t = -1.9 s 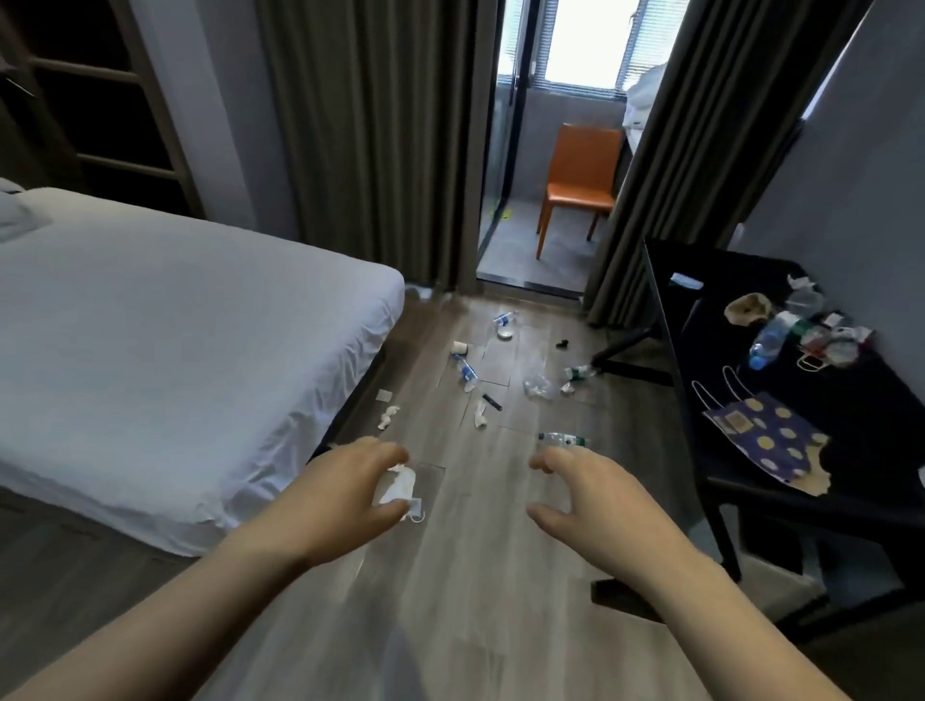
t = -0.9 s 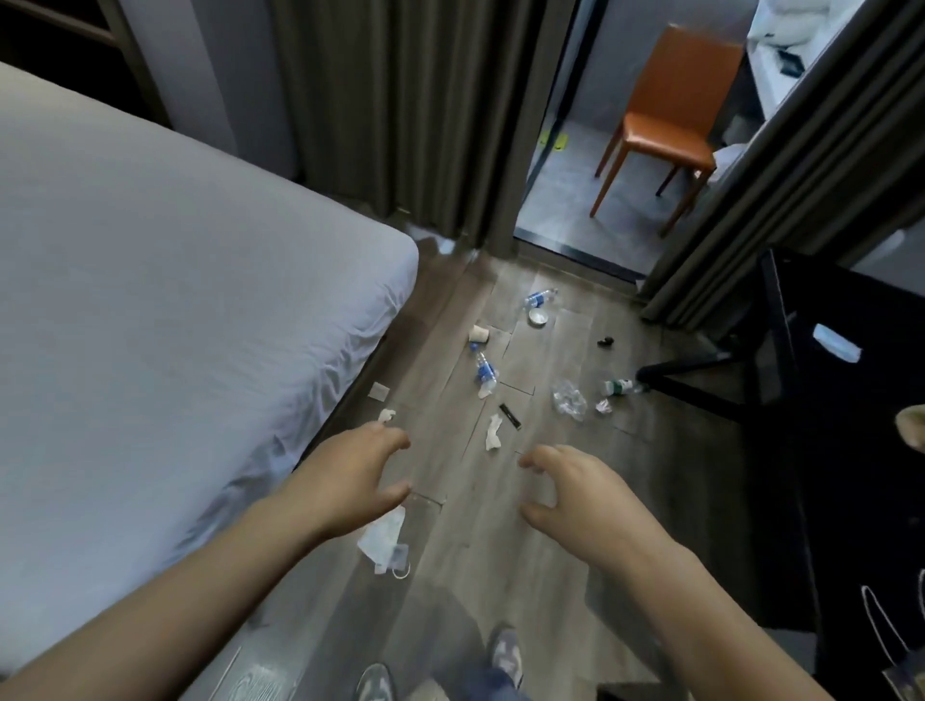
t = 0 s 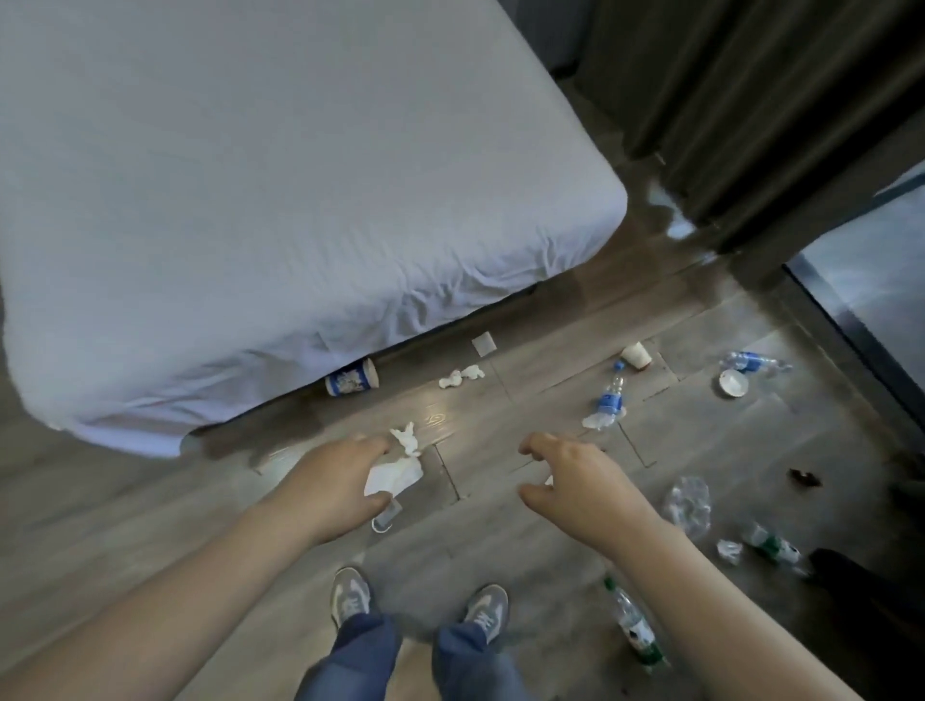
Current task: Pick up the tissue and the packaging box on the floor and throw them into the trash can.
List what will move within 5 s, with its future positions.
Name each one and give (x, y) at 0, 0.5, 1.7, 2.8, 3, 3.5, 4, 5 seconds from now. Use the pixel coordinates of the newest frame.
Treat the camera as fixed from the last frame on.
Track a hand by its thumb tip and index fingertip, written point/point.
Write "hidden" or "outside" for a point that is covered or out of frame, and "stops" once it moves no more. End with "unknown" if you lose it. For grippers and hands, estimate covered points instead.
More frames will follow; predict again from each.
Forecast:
flat white tissue with sachet: (392, 478) (392, 478) (398, 478) (407, 470) (410, 473) (409, 459) (422, 439) (405, 420)
left hand: (395, 486)/(395, 442) (379, 475)/(373, 454) (383, 532)/(396, 477) (399, 503)/(395, 462) (398, 502)/(397, 470) (401, 485)/(401, 471) (409, 461)/(417, 437) (410, 440)/(404, 425)
right hand: (515, 475)/(514, 436) (442, 458)/(443, 436) (433, 504)/(427, 488) (438, 504)/(433, 487) (439, 503)/(434, 487) (443, 500)/(438, 482) (452, 486)/(449, 469) (445, 385)/(474, 352)

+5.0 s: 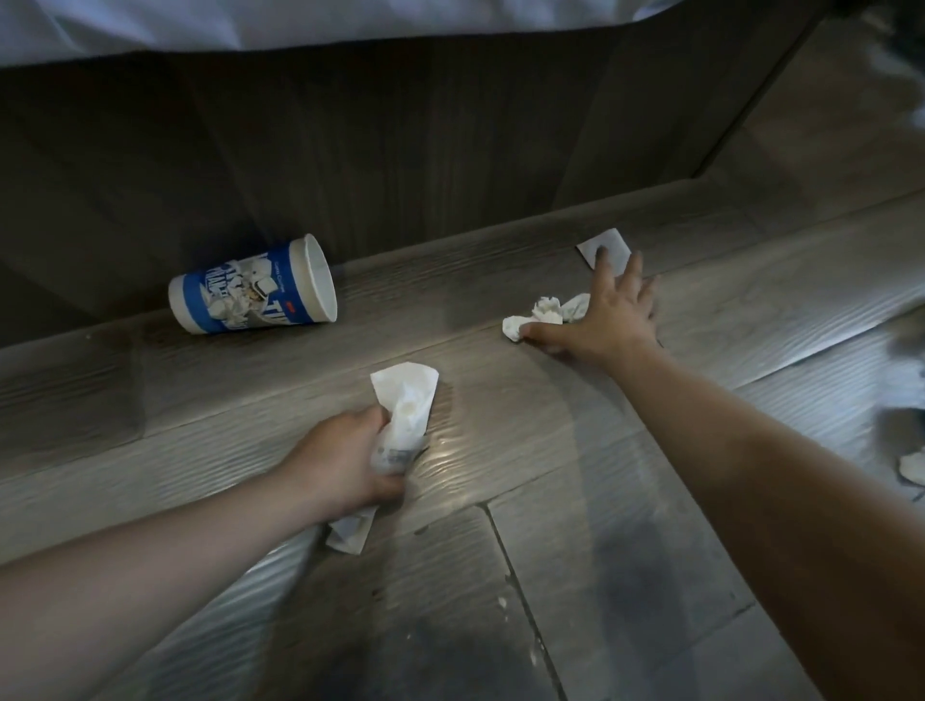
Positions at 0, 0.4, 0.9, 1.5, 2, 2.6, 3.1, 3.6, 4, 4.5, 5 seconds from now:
flat white tissue with sachet: (400, 422) (403, 418) (402, 418) (401, 419) (399, 420) (553, 576) outside outside outside outside outside
crumpled white tissue wad: (546, 315) (546, 315) (546, 315) (537, 309) (551, 366) outside outside outside outside outside outside
long crumpled tissue: (913, 622) (913, 622) (913, 622) (913, 622) (913, 622) (913, 622) (913, 622) (913, 622) (903, 672) (833, 651) (822, 639)
left hand: (408, 482)/(395, 434) (416, 479)/(400, 423) (413, 479)/(399, 426) (421, 481)/(397, 429) (415, 484)/(391, 435) (547, 622)/(535, 612) outside outside outside outside (924, 635)/outside
right hand: (521, 327)/(601, 249) (518, 309)/(579, 240) (524, 277)/(600, 212) (533, 296)/(559, 287) (547, 354)/(563, 363) outside outside outside outside outside outside

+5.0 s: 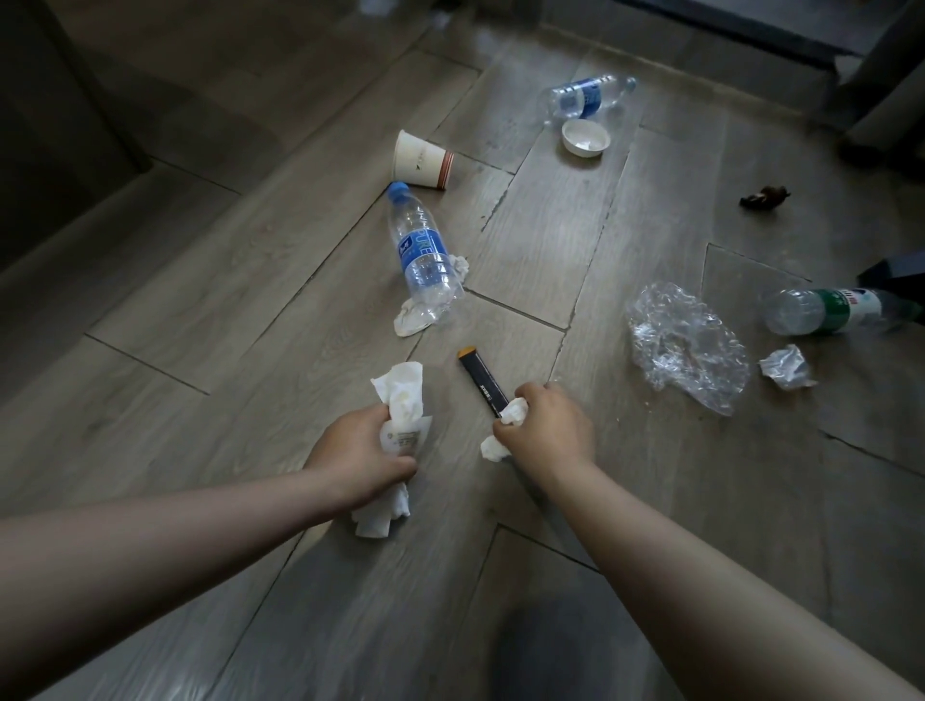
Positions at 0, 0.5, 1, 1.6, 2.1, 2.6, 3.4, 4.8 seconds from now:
flat white tissue with sachet: (402, 419) (395, 428) (548, 293) hidden hidden hidden hidden hidden
crumpled white tissue wad: (504, 429) (510, 437) (921, 499) hidden hidden hidden hidden hidden
long crumpled tissue: (395, 504) (403, 503) (598, 522) hidden hidden hidden hidden hidden
slim black box with orange ends: (484, 382) (504, 382) (868, 370) hidden hidden hidden hidden hidden
left hand: (411, 461)/(411, 434) (410, 457)/(403, 440) (653, 312)/(617, 291) unknown
right hand: (508, 416)/(515, 400) (513, 432)/(520, 429) outside unknown

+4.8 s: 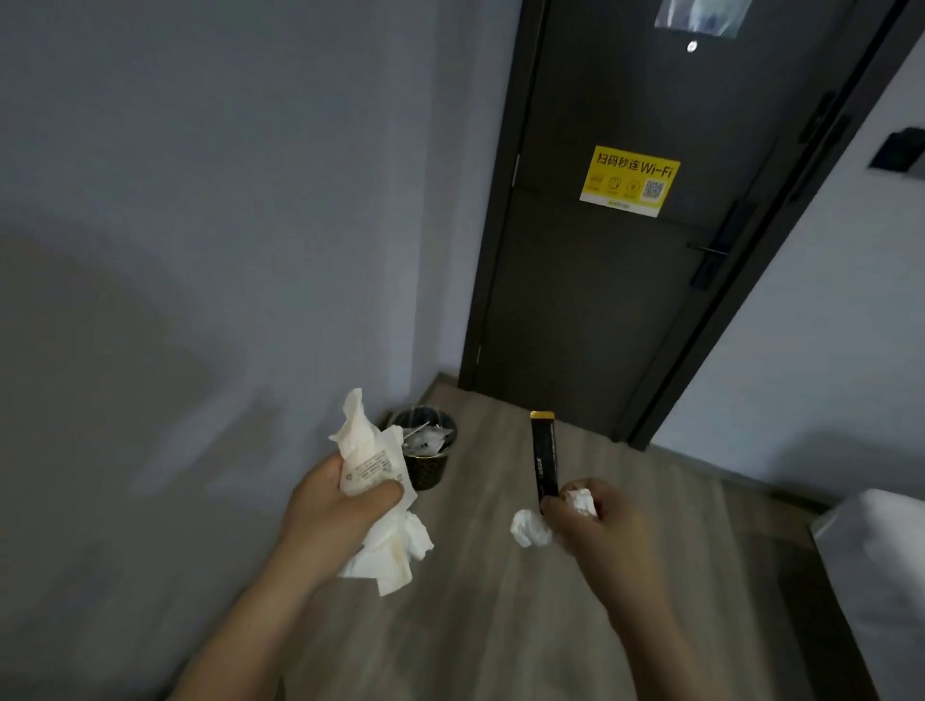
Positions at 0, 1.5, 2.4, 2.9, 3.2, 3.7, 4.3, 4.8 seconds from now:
flat white tissue with sachet: (373, 477) (431, 281) (421, 379) (418, 386) stops
crumpled white tissue wad: (552, 517) (487, 339) (461, 405) (454, 417) (450, 415) (435, 427) (441, 439) (441, 439)
long crumpled tissue: (415, 536) hidden (434, 423) (431, 426) hidden hidden hidden hidden
slim black box with orange ends: (545, 455) (473, 318) (448, 388) (442, 401) (438, 399) (422, 413) stops
left hand: (396, 489)/(393, 480) (430, 333)/(422, 332) (425, 414)/(417, 417) (427, 417)/(407, 424) (423, 427)/(411, 431) (426, 437)/(419, 436) (423, 447)/(416, 451) (410, 387)/(403, 390)
right hand: (546, 508)/(550, 516) (481, 329)/(484, 329) (457, 396)/(459, 394) (450, 406)/(451, 406) (447, 405)/(448, 403) (430, 415)/(432, 416) (432, 427)/(431, 418) (427, 374)/(424, 371)

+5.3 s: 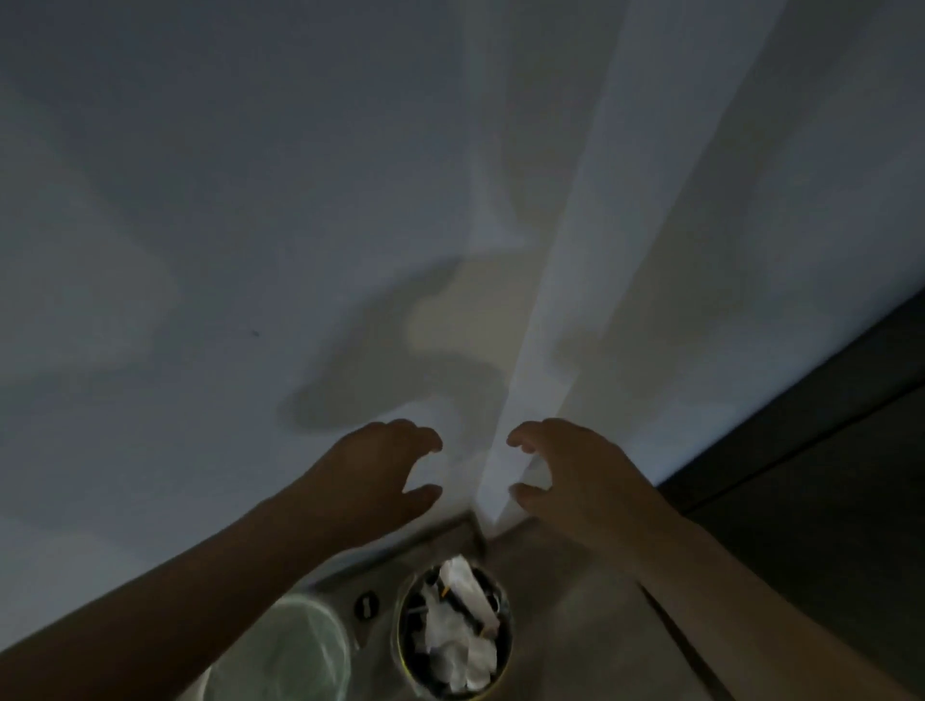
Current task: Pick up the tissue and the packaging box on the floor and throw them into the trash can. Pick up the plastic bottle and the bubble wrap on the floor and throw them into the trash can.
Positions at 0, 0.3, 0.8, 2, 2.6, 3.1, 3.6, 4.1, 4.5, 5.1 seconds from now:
left hand: (446, 480)/(451, 431) (431, 415)/(431, 308) unknown
right hand: (503, 481)/(499, 429) (552, 390)/(520, 300) unknown

